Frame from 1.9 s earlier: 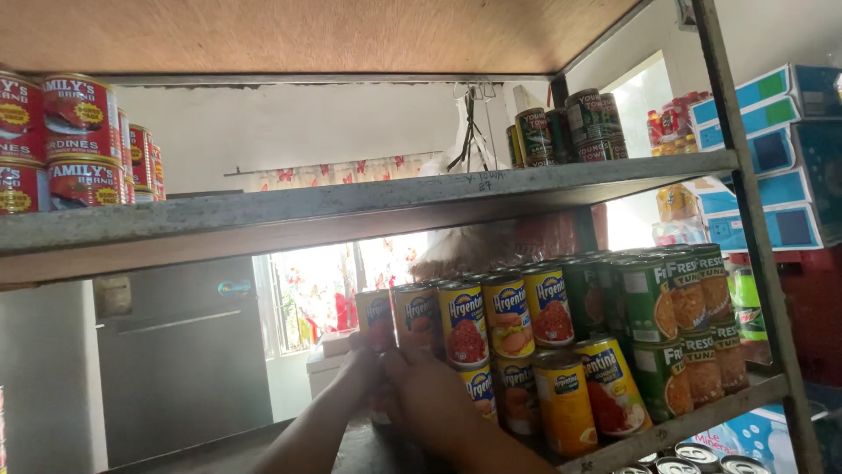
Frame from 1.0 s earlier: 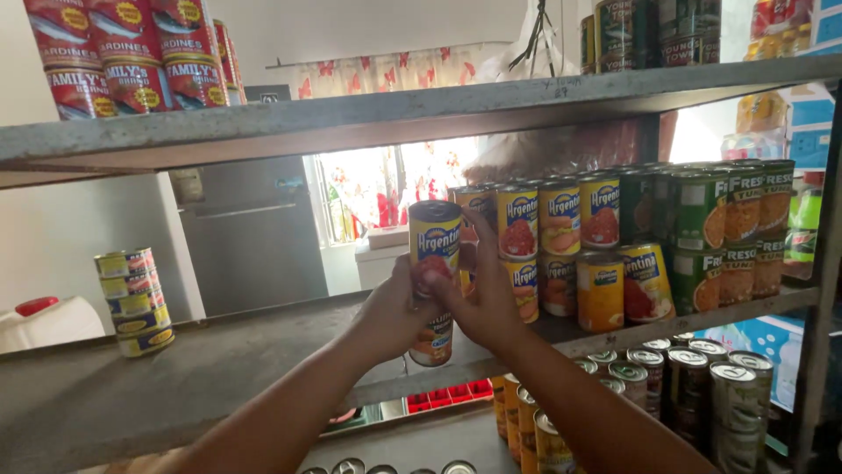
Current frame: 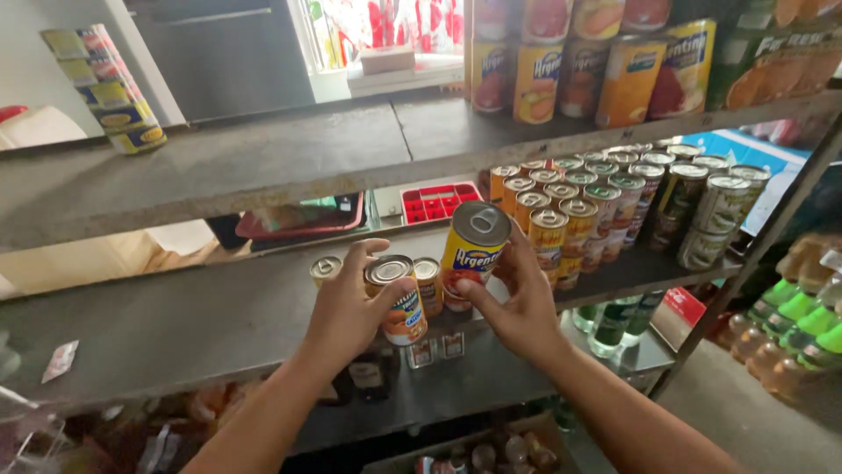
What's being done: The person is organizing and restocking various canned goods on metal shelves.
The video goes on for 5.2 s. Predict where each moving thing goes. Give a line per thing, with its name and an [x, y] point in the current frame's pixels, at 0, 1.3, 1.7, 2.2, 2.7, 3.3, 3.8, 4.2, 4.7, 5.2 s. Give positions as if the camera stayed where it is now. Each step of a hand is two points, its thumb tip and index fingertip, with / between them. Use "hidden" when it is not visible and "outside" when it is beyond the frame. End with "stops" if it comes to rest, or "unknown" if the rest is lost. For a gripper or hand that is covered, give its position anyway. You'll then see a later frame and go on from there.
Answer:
yellow Argentina corned beef can: [474, 250] [494, 286] [489, 286] [476, 285] [394, 290] [379, 288] stops
orange Argentina meat can: [396, 300] [422, 285] [450, 271] stops
yellow Argentina corned beef can: [547, 16] [547, 16] [547, 16] [547, 16] [547, 16] [547, 16] [547, 16] [547, 16] outside outside
yellow Argentina meat loaf can: [537, 82] [537, 82] [537, 82] [537, 82] [537, 82] [537, 82] [537, 82] [537, 82] [514, 91] [485, 104]
left hand: [413, 281]/[386, 247] [437, 283]/[417, 275] [461, 282]/[423, 254] [413, 302]/[407, 277] [361, 306]/[350, 280] [398, 296]/[378, 277] [528, 96]/[508, 40] [561, 31]/outside [566, 27]/[505, 0] [506, 30]/[451, 20]
right hand: [462, 285]/[496, 215] [483, 306]/[512, 267] [479, 305]/[509, 266] [467, 308]/[498, 269] [394, 314]/[411, 271] [408, 279]/[424, 241] [565, 71]/[603, 27] [551, 76]/[598, 11] [555, 85]/[601, 19] [540, 81]/[574, 31]

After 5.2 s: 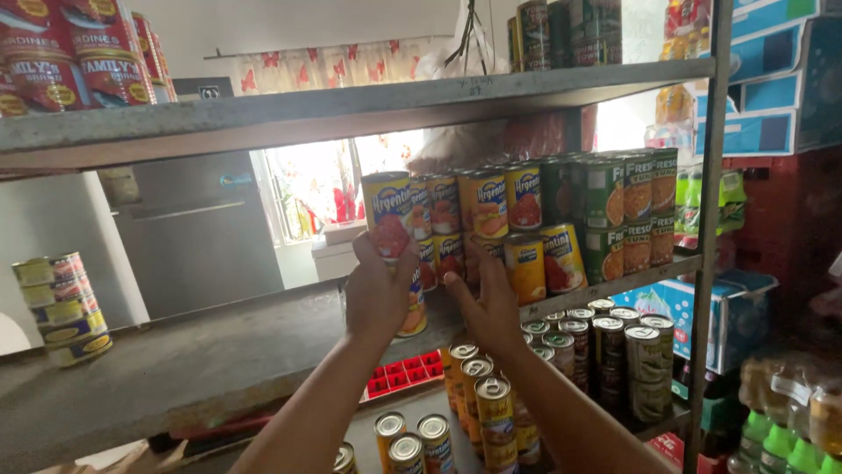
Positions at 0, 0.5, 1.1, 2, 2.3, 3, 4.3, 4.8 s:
yellow Argentina corned beef can: [389, 215] [344, 324] [424, 468] outside outside outside hidden hidden
yellow Argentina meat loaf can: [408, 300] [359, 439] outside [362, 471] stops
left hand: [415, 247]/[374, 240] [368, 378]/[333, 337] outside/[362, 446] outside outside outside [538, 288]/[516, 233] [541, 289]/[518, 243]
right hand: [451, 279]/[471, 242] [346, 355]/[349, 287] outside/[422, 458] outside/[397, 465] outside outside [561, 266]/[575, 222] [553, 281]/[584, 232]

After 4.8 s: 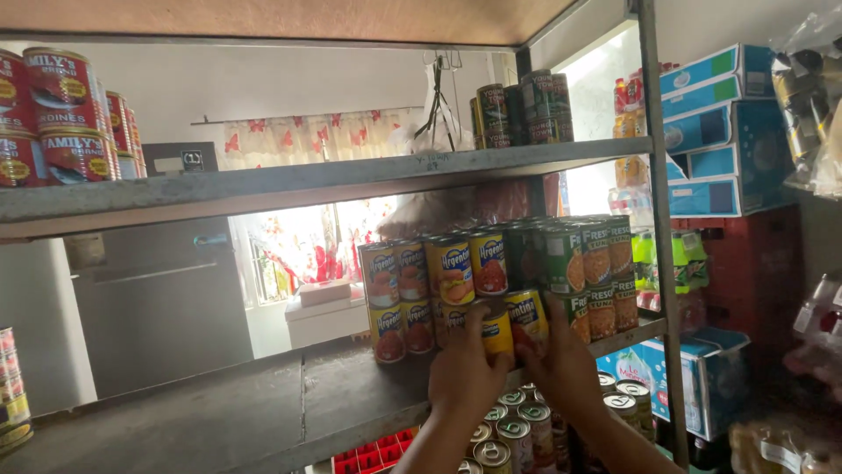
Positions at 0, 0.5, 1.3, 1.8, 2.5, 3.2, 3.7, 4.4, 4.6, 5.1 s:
yellow-orange Argentina can: [493, 333] [481, 336] outside outside outside outside outside outside stops
yellow Argentina corned beef can: [528, 323] [539, 330] outside outside outside outside outside outside outside outside
left hand: [508, 358]/[482, 310] [487, 365]/[457, 301] outside outside outside outside outside outside outside outside
right hand: [520, 349]/[548, 297] [527, 361]/[569, 303] outside outside outside outside outside outside outside outside

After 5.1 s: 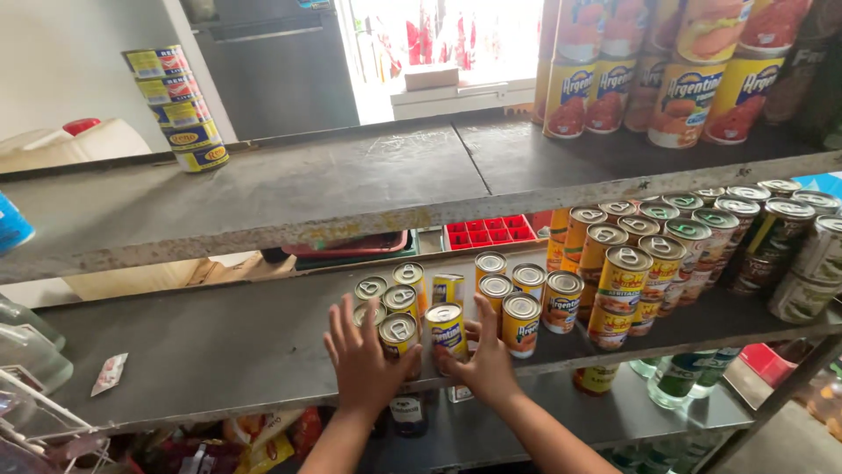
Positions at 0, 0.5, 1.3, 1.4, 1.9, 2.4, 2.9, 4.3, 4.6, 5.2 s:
yellow Argentina corned beef can: [399, 338] [386, 335] [365, 333] stops
yellow Argentina corned beef can: [446, 333] [424, 331] [401, 336] stops
yellow Argentina corned beef can: [447, 291] [447, 291] [451, 290] [441, 296] [434, 332] [429, 328] [440, 332] stops
orange Argentina meat can: [579, 29] [579, 29] [579, 29] [579, 29] [579, 29] [579, 29] [579, 29] [579, 29] [579, 29] [639, 39]
yellow Argentina corned beef can: [568, 100] [568, 100] [568, 100] [568, 100] [568, 100] [568, 100] [568, 100] [572, 121] [565, 120] [588, 142]
left hand: [417, 346]/[379, 300] [409, 350]/[352, 310] [418, 352]/[337, 309] [417, 354]/[338, 311] [414, 358]/[339, 319] [415, 360]/[340, 321] [413, 360]/[340, 323] [596, 92]/[537, 36] [591, 80]/[564, 56] [596, 97]/[591, 66]
right hand: [439, 352]/[478, 301] [418, 360]/[431, 319] [426, 310]/[442, 293] [430, 311]/[443, 294] [445, 332]/[451, 309] [419, 355]/[443, 301] [436, 351]/[462, 306] [620, 98]/[653, 32] [618, 93]/[643, 35] [619, 74]/outside

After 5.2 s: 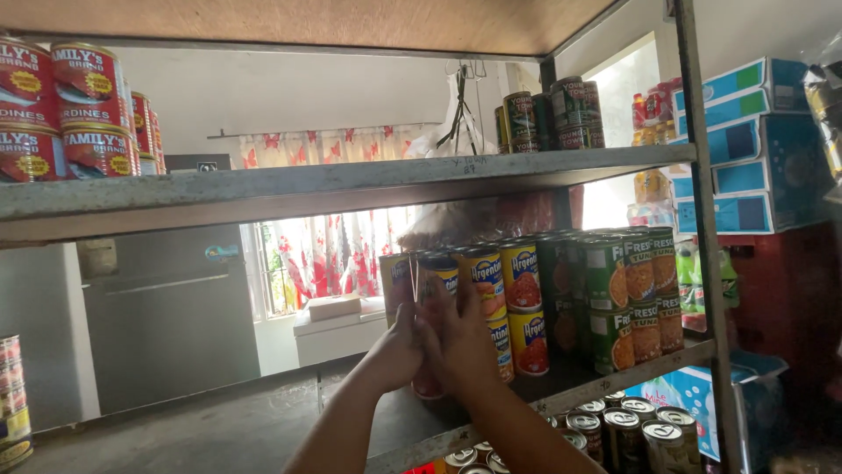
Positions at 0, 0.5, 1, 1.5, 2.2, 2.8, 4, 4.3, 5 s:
orange Argentina meat can: [438, 292] [443, 293] [451, 316] [435, 445] outside outside outside stops
yellow Argentina corned beef can: [428, 369] [424, 368] [369, 384] outside outside outside outside outside outside
left hand: [424, 331]/[417, 308] [423, 349]/[412, 316] [380, 377]/[349, 342] outside/[313, 427] outside outside outside outside outside
right hand: [420, 322]/[436, 272] [418, 324]/[432, 275] [432, 343]/[470, 280] outside/[470, 402] outside outside outside outside outside

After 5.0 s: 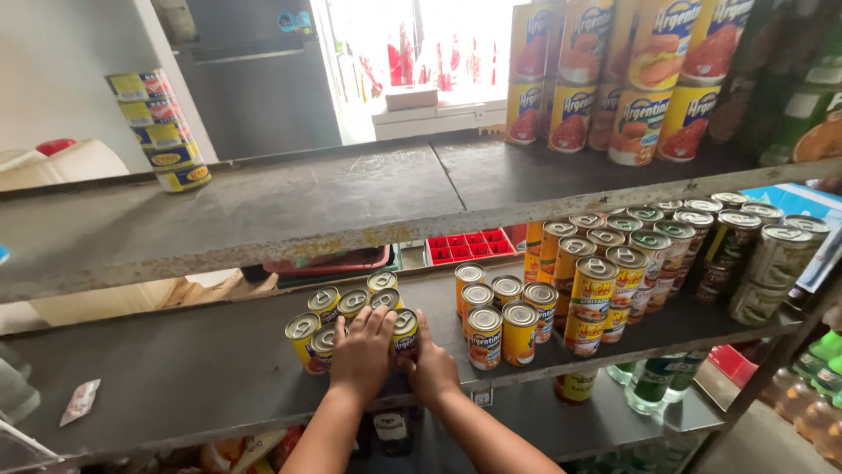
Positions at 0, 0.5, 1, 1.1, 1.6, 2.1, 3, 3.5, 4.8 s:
yellow Argentina meat loaf can: [660, 43] [660, 43] [660, 43] [660, 43] [660, 43] [666, 22] [774, 84] [610, 306] [523, 329]
orange Argentina tocino can: [638, 126] [638, 126] [638, 126] [638, 126] [641, 115] [629, 123] [592, 112] [526, 318] [485, 331]
left hand: [389, 341]/[391, 314] [470, 353]/[481, 315] [629, 172]/[619, 107] [641, 154]/[616, 93] [676, 124]/[612, 47] [658, 121]/[608, 73] [629, 131]/[571, 93] [546, 345]/[500, 282] [498, 345]/[463, 305]
right hand: [402, 362]/[423, 310] [472, 317]/[468, 271] [686, 100]/[727, 35] [714, 78]/[758, 5] [696, 68]/outside [647, 57]/outside [712, 138]/[826, 47] [591, 338]/[647, 280] [512, 349]/[542, 299]

